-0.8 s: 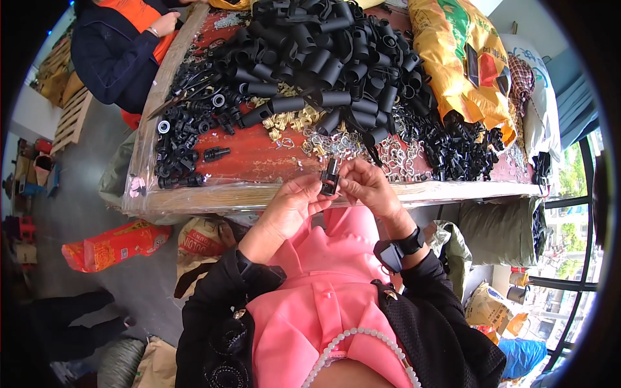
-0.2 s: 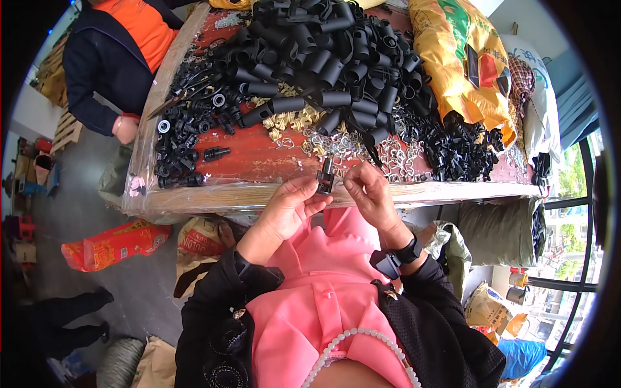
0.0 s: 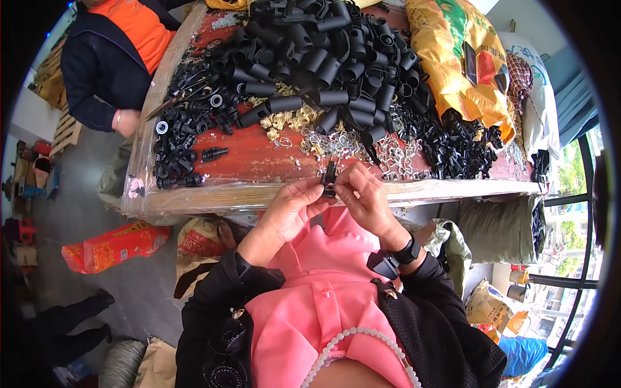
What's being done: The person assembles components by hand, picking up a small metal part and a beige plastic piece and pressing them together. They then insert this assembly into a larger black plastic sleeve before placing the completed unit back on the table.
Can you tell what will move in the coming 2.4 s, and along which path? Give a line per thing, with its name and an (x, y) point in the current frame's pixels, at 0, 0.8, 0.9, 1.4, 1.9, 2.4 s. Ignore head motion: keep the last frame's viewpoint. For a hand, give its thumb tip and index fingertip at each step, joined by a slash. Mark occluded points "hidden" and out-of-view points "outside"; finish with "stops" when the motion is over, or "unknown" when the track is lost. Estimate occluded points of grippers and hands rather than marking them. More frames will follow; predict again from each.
small black plastic housing: (330, 180) (331, 184) (331, 184) (308, 173) (313, 172) (321, 178)
small beige plastic piece: hidden hidden hidden hidden (336, 157) (329, 178)
left hand: (316, 186)/(325, 179) (322, 193)/(331, 188) (321, 193)/(330, 189) (298, 182)/(305, 178) (304, 180)/(309, 176) (311, 187)/(317, 181)
right hand: (341, 186)/(345, 183) (340, 197)/(342, 195) (338, 199)/(341, 196) (324, 150)/(329, 147) (342, 163)/(342, 159) (335, 176)/(329, 177)

